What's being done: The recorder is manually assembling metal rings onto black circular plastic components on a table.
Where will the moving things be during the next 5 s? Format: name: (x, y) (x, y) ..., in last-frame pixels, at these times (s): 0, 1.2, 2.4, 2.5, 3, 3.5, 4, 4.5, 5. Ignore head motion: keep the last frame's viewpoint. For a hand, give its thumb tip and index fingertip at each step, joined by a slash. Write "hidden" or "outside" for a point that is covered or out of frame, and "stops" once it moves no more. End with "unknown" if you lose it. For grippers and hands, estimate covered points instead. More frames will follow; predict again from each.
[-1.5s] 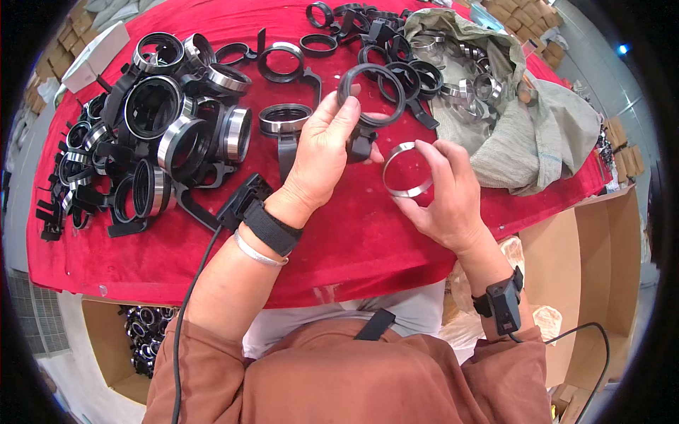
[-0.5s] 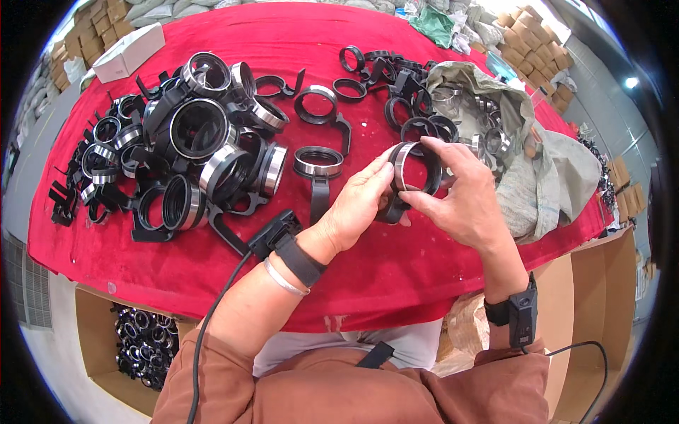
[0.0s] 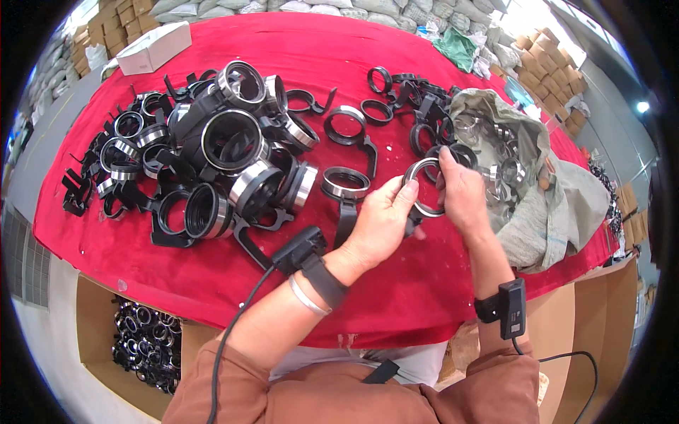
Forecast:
black plastic ring holder: (429, 187) (341, 98) stops
silver metal ring: (429, 187) (360, 85) hidden hidden hidden hidden hidden hidden hidden
black plastic ring holder: hidden (429, 200) (423, 192) (420, 181) (421, 172) (431, 189) (435, 194) (426, 184) (426, 184)
silver metal ring: hidden (502, 179) (426, 246) (433, 232) (436, 225) (452, 191) (441, 193) (426, 184) (426, 184)
left hand: (416, 189)/(420, 182) (423, 210)/(430, 219) (428, 224)/(425, 223) (426, 215)/(422, 212) (421, 197)/(430, 200) (426, 201)/(434, 182) (424, 204)/(438, 194) (418, 183)/(425, 179) (411, 180)/(422, 183)
right hand: (452, 147)/(443, 178) (491, 178)/(501, 180) (450, 272)/(444, 260) (446, 276)/(448, 250) (445, 251)/(454, 195) (441, 225)/(462, 171) (428, 223)/(448, 177) (457, 196)/(449, 182) (450, 186)/(434, 191)

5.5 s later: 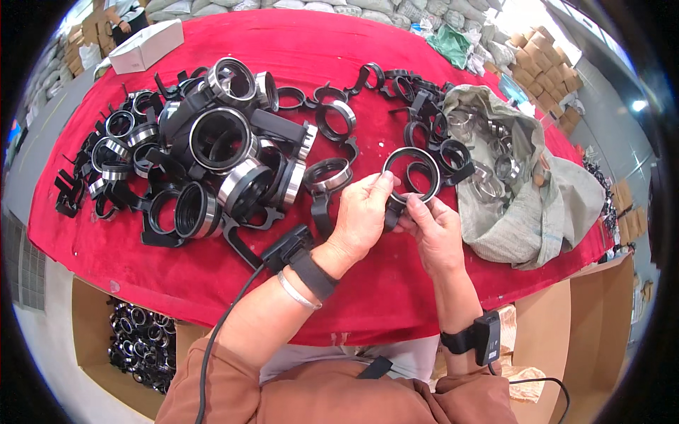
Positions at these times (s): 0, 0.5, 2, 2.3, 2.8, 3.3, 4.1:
black plastic ring holder: (411, 176) (295, 104) (292, 125) stops
silver metal ring: (411, 176) (295, 104) (292, 125) stops
black plastic ring holder: hidden hidden (410, 182) (376, 171) (378, 165) (375, 155) (390, 179)
silver metal ring: hidden hidden hidden (417, 184) (415, 196) (412, 184) (426, 216)
left hand: (386, 173)/(401, 186) (404, 203)/(396, 194) (394, 179)/(401, 190) (402, 198)/(398, 191) (402, 193)/(391, 181) (376, 175)/(385, 174) (399, 185)/(406, 186)
right hand: (412, 197)/(402, 195) (384, 47)/(385, 53) (476, 162)/(480, 164) (419, 210)/(423, 200) (450, 237)/(454, 223) (443, 216)/(447, 203) (447, 224)/(445, 209)

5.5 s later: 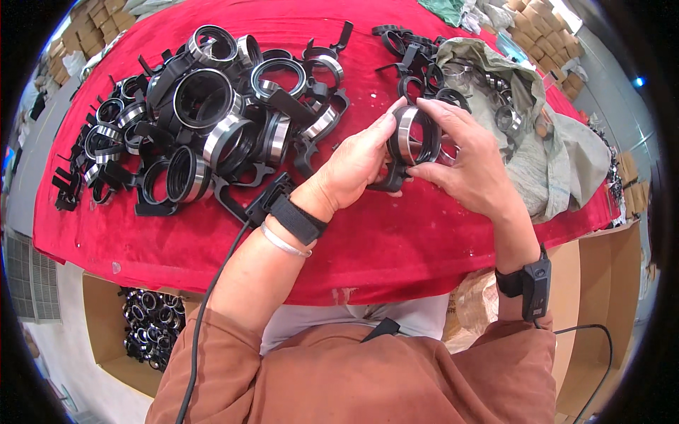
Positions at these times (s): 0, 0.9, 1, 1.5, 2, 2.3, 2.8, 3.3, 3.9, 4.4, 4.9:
black plastic ring holder: (412, 136) (444, 72) (416, 39) (348, 72) stops
silver metal ring: (417, 136) (446, 71) (414, 38) (351, 71) stops
black plastic ring holder: (420, 125) (420, 125) (420, 125) (415, 119) (399, 112) (396, 113) (402, 117) (412, 121) (432, 146) (434, 162) (359, 42)
silver metal ring: (447, 161) (447, 161) (447, 161) (447, 161) (447, 161) (448, 163) (433, 202) (433, 193) (438, 146) (436, 160) (359, 42)
left hand: (388, 112)/(409, 106) (416, 146)/(403, 115) (417, 164)/(415, 147) (390, 140)/(384, 125) (394, 122)/(400, 134) (391, 120)/(399, 133) (390, 118)/(406, 134) (380, 111)/(412, 129) (406, 127)/(428, 123) (426, 150)/(432, 152) (424, 185)/(428, 157)
right hand: (421, 172)/(424, 101) (462, 40)/(442, 65) (446, 14)/(413, 34) (416, 135)/(419, 131) (450, 160)/(474, 129) (436, 184)/(458, 142) (424, 207)/(457, 184) (441, 213)/(436, 167) (449, 174)/(444, 113) (456, 120)/(441, 151) (422, 28)/(418, 41)

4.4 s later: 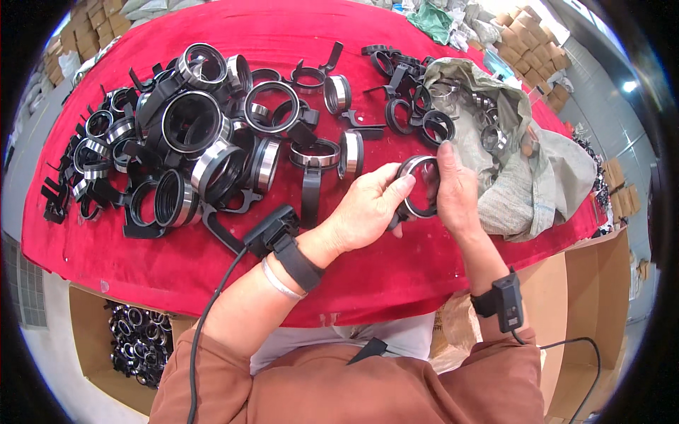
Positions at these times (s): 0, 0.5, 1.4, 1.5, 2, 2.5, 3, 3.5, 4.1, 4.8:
black plastic ring holder: (420, 187) (348, 63) (360, 88) stops
silver metal ring: (422, 187) (348, 63) (360, 87) stops
black plastic ring holder: hidden hidden (394, 167) (390, 164) (391, 157) (388, 164) (407, 177) (411, 176) (416, 164) (277, 83)
silver metal ring: (452, 168) (452, 168) (457, 167) (457, 162) (436, 207) (416, 200) (431, 180) (416, 176) (416, 164) (277, 79)
black plastic ring holder: (400, 116) (400, 116) (400, 116) (400, 116) (400, 116) (400, 116) (400, 116) (400, 116) (400, 116) (424, 109)
left hand: (412, 177)/(418, 177) (409, 210)/(414, 182) (386, 167)/(406, 176) (384, 165)/(402, 173) (405, 184)/(406, 169) (404, 185)/(406, 184) (388, 156)/(406, 152) (402, 164)/(406, 153) (403, 171)/(400, 169) (399, 183)/(390, 148)
right hand: (443, 144)/(427, 175) (412, 51)/(407, 62) (447, 166)/(474, 156) (444, 172)/(471, 155) (468, 199)/(428, 183) (418, 231)/(425, 174) (429, 210)/(440, 149) (414, 204)/(425, 150) (437, 111)/(428, 147) (422, 135)/(426, 126)

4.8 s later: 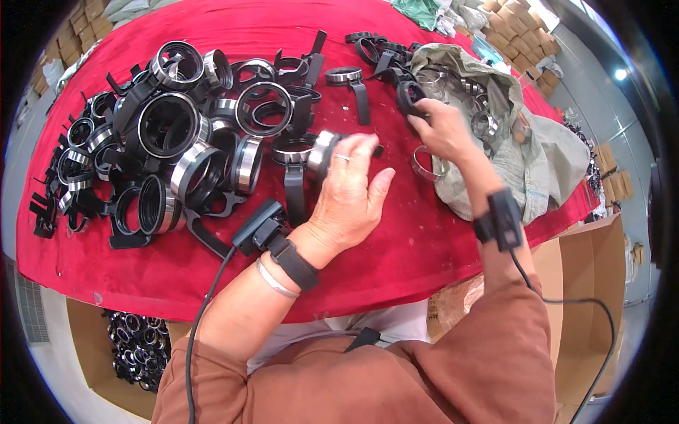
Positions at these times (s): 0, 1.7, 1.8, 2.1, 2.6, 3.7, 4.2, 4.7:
black plastic ring holder: (412, 99) (373, 131) (375, 133) (390, 140) (391, 141) (404, 153) (399, 158) (395, 139)
silver metal ring: hidden (418, 184) (418, 184) (417, 200) (407, 193) (412, 152) (402, 157) (395, 138)
left hand: (387, 176)/(377, 140) (387, 167)/(392, 159) (386, 167)/(391, 159) (397, 179)/(398, 173) (392, 184)/(394, 176) (380, 151)/(391, 136) (396, 164)/(398, 155) (381, 146)/(388, 145)
right hand: (410, 124)/(414, 116) (428, 182)/(424, 170) (427, 183)/(423, 170) (407, 203)/(392, 199) (421, 224)/(412, 163) (405, 184)/(430, 133) (394, 183)/(420, 140) (439, 148)/(423, 148)

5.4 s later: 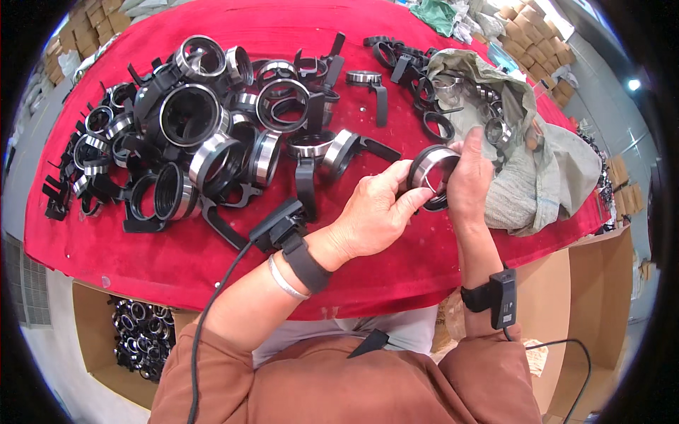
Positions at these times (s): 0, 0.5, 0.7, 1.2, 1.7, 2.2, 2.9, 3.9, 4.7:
black plastic ring holder: (435, 177) (370, 42) (258, 64) stops
silver metal ring: (437, 176) (370, 42) (254, 64) stops
black plastic ring holder: (437, 125) (437, 125) (434, 120) (418, 178) (415, 153) (405, 150) (403, 139) (411, 156) (428, 168)
silver metal ring: (442, 179) (442, 179) (442, 179) (442, 179) (432, 190) (404, 173) (426, 206) (453, 181) (429, 168)
left hand: (421, 191)/(423, 178) (411, 198)/(412, 163) (404, 192)/(402, 163) (400, 186)/(398, 166) (409, 166)/(396, 159) (399, 150)/(394, 160) (394, 146)/(398, 145) (393, 147)/(404, 147) (414, 162)/(420, 154)
right hand: (471, 128)/(440, 155) (423, 24)/(386, 44) (421, 111)/(432, 108) (451, 157)/(454, 132) (449, 181)/(437, 185) (426, 189)/(423, 138) (430, 225)/(435, 176) (449, 206)/(462, 152) (454, 132)/(443, 142)

